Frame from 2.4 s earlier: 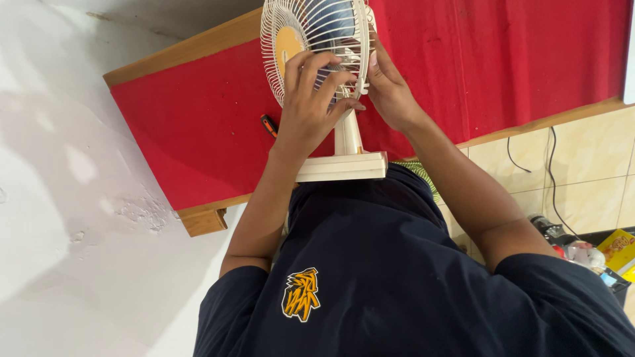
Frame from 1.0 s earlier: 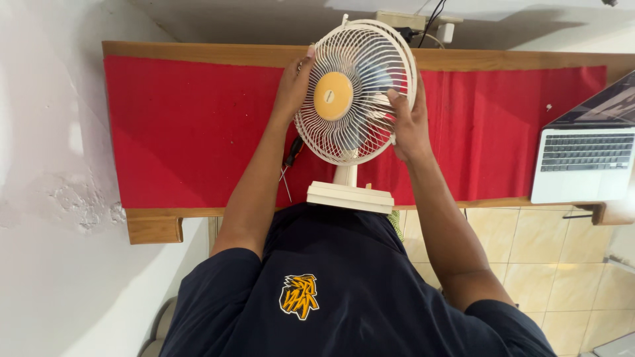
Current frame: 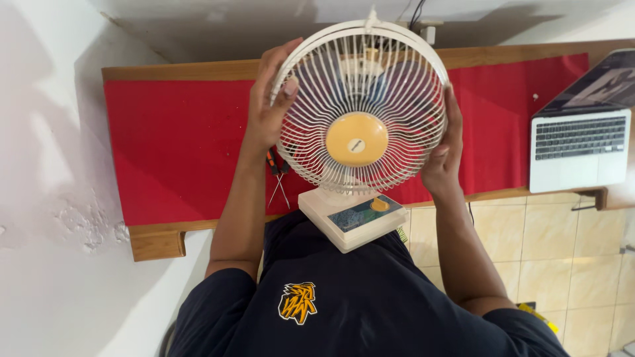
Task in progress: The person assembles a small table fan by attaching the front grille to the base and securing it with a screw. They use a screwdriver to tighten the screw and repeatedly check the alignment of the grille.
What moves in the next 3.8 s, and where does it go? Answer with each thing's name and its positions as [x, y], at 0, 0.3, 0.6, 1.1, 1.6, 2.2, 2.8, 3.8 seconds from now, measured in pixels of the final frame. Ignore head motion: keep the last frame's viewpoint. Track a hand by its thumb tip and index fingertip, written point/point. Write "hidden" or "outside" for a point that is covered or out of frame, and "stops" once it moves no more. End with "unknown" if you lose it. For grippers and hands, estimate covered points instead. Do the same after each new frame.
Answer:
white wire front grille with yellow hub: [357, 137] [362, 134] [362, 136] [360, 143] [361, 136] [367, 125] stops
left hand: [295, 85]/[300, 41] [296, 88]/[301, 48] [297, 88]/[306, 55] [298, 85]/[304, 57] [281, 69]/[298, 46] [293, 72]/[307, 71] [284, 77]/[303, 78] [292, 157]/[276, 158]
right hand: [441, 146]/[457, 88] [410, 146]/[445, 87] [414, 141]/[443, 94] [402, 156]/[453, 95] [410, 138]/[458, 104] [376, 184]/[397, 130] [400, 157]/[450, 84] [413, 124]/[422, 70]

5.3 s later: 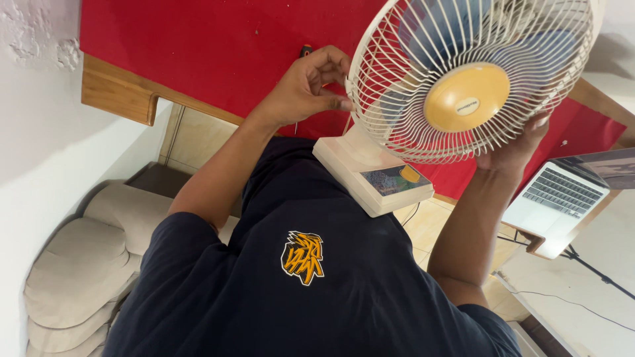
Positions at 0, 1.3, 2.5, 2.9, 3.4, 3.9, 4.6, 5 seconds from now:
white wire front grille with yellow hub: [467, 95] [460, 50] [521, 56] [539, 68] [496, 45] [472, 50] [471, 45] [497, 57]
cream table fan body with blue blades: [371, 141] [373, 123] [404, 103] [404, 103] [398, 113] [399, 123] [391, 109] [391, 109]
left hand: [348, 106]/[348, 78] [355, 57]/[351, 42] [513, 10]/[520, 4] [501, 54]/[520, 31] [419, 93]/[437, 67] [397, 68]/[410, 36] [445, 59]/outside [456, 52]/outside
right hand: [543, 117]/[523, 71] [548, 72]/[520, 39] [512, 123]/[551, 81] [465, 109]/[540, 109] [412, 123]/[455, 84] [466, 120]/[521, 89] [503, 101]/[513, 89] [531, 121]/[530, 103]

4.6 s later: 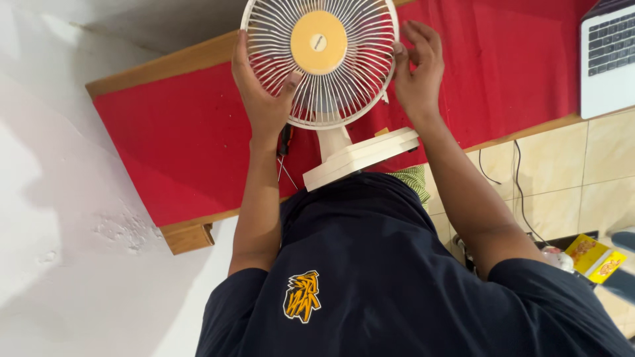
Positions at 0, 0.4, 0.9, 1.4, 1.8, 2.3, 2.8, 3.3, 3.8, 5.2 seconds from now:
white wire front grille with yellow hub: [319, 43] [329, 41] [394, 19] [366, 31] [364, 32] [379, 20] [379, 34] [389, 38] [373, 29] [361, 16]
left hand: [297, 77]/[242, 34] [291, 72]/[248, 32] [247, 84]/[236, 39] [284, 129]/[242, 94] [283, 136]/[245, 99] [246, 133]/[222, 117] [264, 173]/[228, 140] [282, 157]/[259, 138] [234, 148]/[232, 131] [254, 140]/[252, 101]
right hand: [398, 42]/[400, 25] [414, 48]/[411, 29] [455, 38]/[434, 19] [444, 35]/[421, 18] [449, 22]/[421, 0] [460, 13]/outside outside outside outside [438, 22]/[408, 5]

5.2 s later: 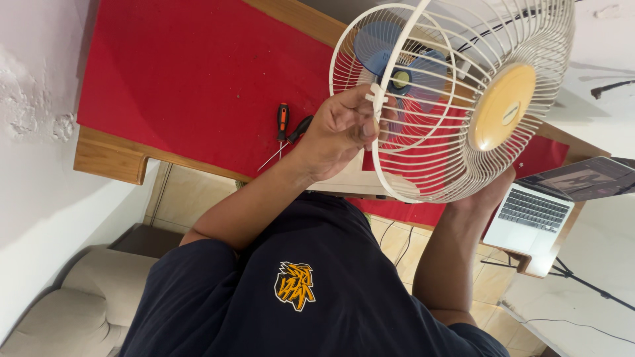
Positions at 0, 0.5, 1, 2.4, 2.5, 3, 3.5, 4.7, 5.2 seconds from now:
white wire front grille with yellow hub: [499, 105] [518, 113] [525, 128] [442, 72] [433, 76] [416, 76] [411, 77] [410, 80] [409, 84]
cream table fan body with blue blades: [369, 139] [369, 139] [369, 139] [369, 139] [369, 139] [369, 139] [369, 139] [360, 136] [385, 136]
left hand: [371, 131]/[387, 99] [381, 128]/[389, 96] [384, 156]/[382, 109] [351, 40]/[347, 45] [342, 42]/[342, 47] [325, 44]/[347, 36] [334, 49]/[345, 27] [338, 51]/[345, 31] [337, 49]/[343, 33]
right hand: [503, 139]/[495, 115] [521, 139]/[514, 109] [572, 148]/[560, 106] [491, 103]/[480, 90] [491, 101]/[475, 90] [481, 98]/[467, 90] [470, 101]/[460, 92] [450, 100]/[452, 96] [456, 110]/[454, 104]

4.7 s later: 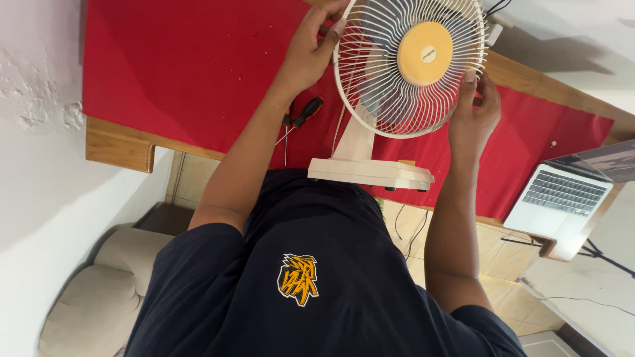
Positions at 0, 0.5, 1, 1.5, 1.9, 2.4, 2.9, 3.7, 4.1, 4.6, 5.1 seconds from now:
white wire front grille with yellow hub: [425, 54] [423, 58] [417, 61] [416, 58] [419, 67] [419, 67] [423, 61] [416, 58] [419, 58] [427, 60] [420, 67]
cream table fan body with blue blades: [360, 123] [380, 123] [400, 128] [409, 130] [408, 131] [407, 128] [411, 124] [398, 125] stops
right hand: [471, 73]/[474, 68] [478, 85]/[476, 78] [470, 102]/[478, 83] [465, 107]/[467, 95] [470, 109]/[468, 97] [473, 108]/[468, 97] [469, 116]/[469, 100] [437, 129]/[442, 121] [441, 129]/[435, 126] [508, 88]/[513, 84] outside/[464, 5]

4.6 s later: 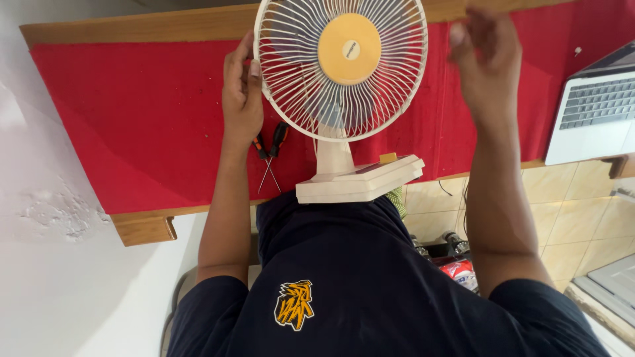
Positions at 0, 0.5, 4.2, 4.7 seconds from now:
left hand: [256, 65]/[250, 33] [258, 67]/[253, 35] [268, 82]/[273, 83] [262, 84]/[269, 82]
right hand: [447, 36]/[458, 24] outside unknown

